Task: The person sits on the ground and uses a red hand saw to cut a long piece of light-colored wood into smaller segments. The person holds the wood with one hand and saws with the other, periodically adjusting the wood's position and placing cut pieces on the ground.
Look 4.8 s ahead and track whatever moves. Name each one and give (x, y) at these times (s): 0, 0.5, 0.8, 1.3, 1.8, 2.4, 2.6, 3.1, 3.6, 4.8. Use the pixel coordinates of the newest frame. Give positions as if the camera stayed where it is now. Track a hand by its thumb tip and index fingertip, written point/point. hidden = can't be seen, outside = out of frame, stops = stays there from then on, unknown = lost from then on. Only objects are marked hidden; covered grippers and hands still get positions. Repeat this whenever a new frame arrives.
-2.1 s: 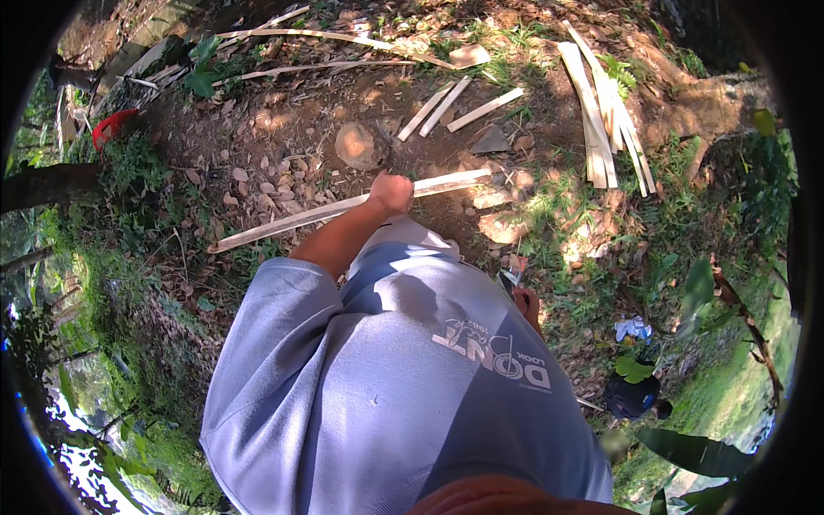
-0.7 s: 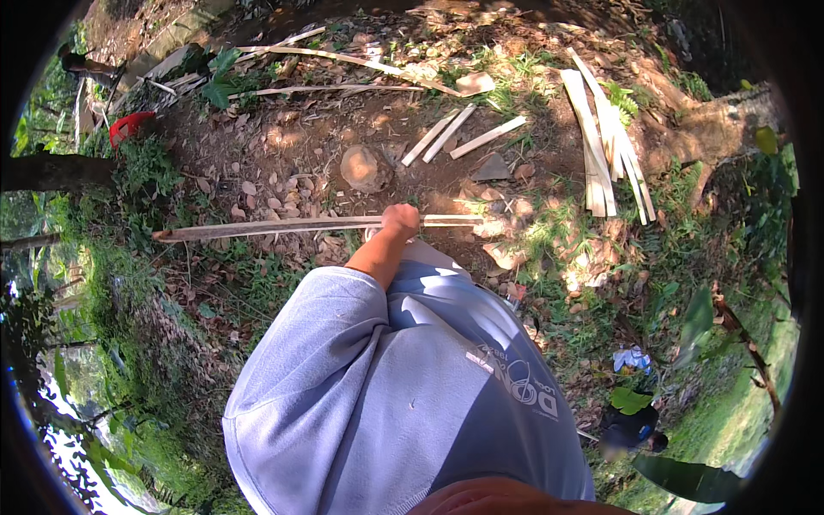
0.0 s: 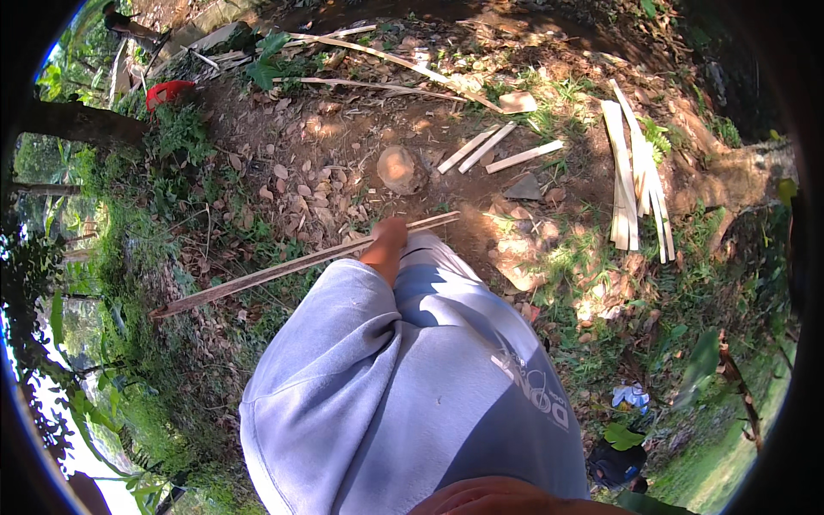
long light-colored wood strip: (328, 255) (319, 284) (346, 273) (344, 287) (322, 313) (421, 206) (454, 200) (517, 272) (533, 297) (505, 256)
left hand: (400, 234)/(397, 231) (388, 239)/(385, 236) (389, 237)/(387, 237) (376, 253)/(374, 250) (374, 260)/(371, 256) (409, 223)/(403, 218) (438, 216)/(434, 213) (496, 255)/(506, 251) (509, 274)/(516, 268) (439, 220)/(452, 187)
right hand: (531, 320)/(528, 324) (536, 311)/(534, 315) (541, 299)/(539, 303) (535, 275)/(534, 279) (540, 296)/(537, 295) (508, 355)/(505, 354) (505, 354)/(499, 364) (556, 322)/(531, 319) (582, 343)/(544, 339) (554, 303)/(536, 315)

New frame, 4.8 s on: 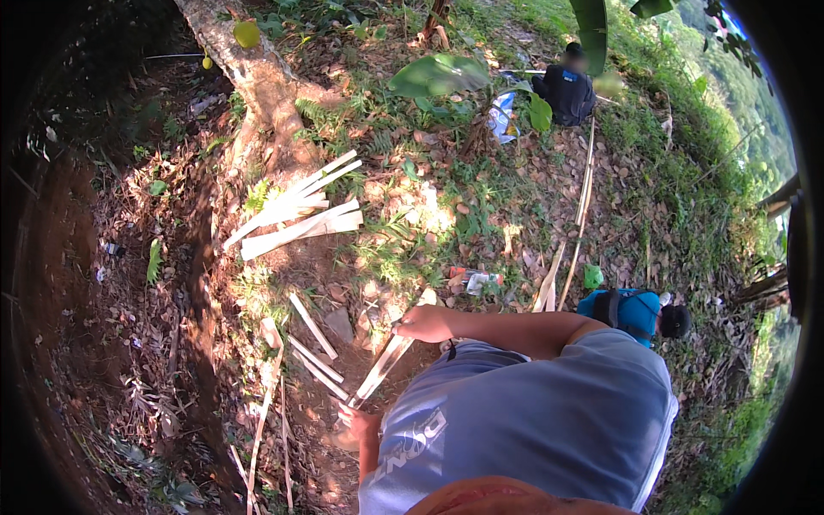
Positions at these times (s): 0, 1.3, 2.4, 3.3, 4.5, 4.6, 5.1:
long light-colored wood strip: (382, 364) (384, 368) (385, 366) (386, 368) (378, 389) (373, 395) (362, 426)
red-handled hand saw: hidden hidden hidden hidden (391, 336) (385, 340) (365, 396)
left hand: (374, 413)/(344, 406) (374, 395)/(363, 386) (370, 394)/(367, 386) (371, 393)/(369, 389) (383, 395)/(371, 392) (379, 400)/(367, 397) (365, 433)/(356, 429)
right hand: (395, 332)/(417, 335) (395, 347)/(403, 342) (396, 338)/(413, 339) (398, 341)/(414, 338) (412, 332)/(425, 333) (407, 341)/(420, 340) (385, 404)/(388, 394)

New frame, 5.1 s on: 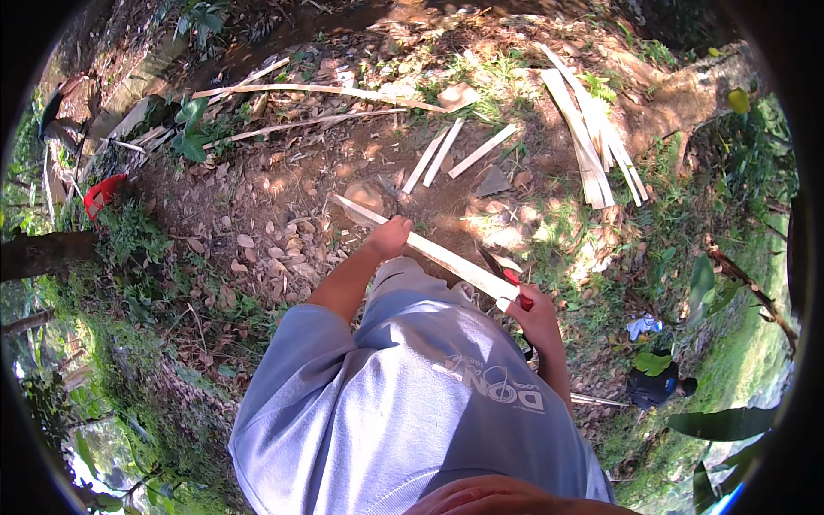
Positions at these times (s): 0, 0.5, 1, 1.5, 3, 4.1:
long light-colored wood strip: (427, 248) (358, 248) (350, 254) (344, 216) (396, 255) (396, 255)
red-handled hand saw: (505, 276) (501, 276) (510, 324) (519, 383) hidden hidden
left hand: (403, 242)/(405, 231) (344, 250)/(345, 239) (336, 264)/(338, 257) (331, 230)/(327, 223) (352, 245)/(349, 246) (365, 235)/(356, 235)
right hand: (505, 303)/(511, 301) (500, 299)/(504, 301) (524, 322)/(523, 331) (519, 376)/(516, 381) (507, 369)/(501, 377) (488, 382)/(483, 384)

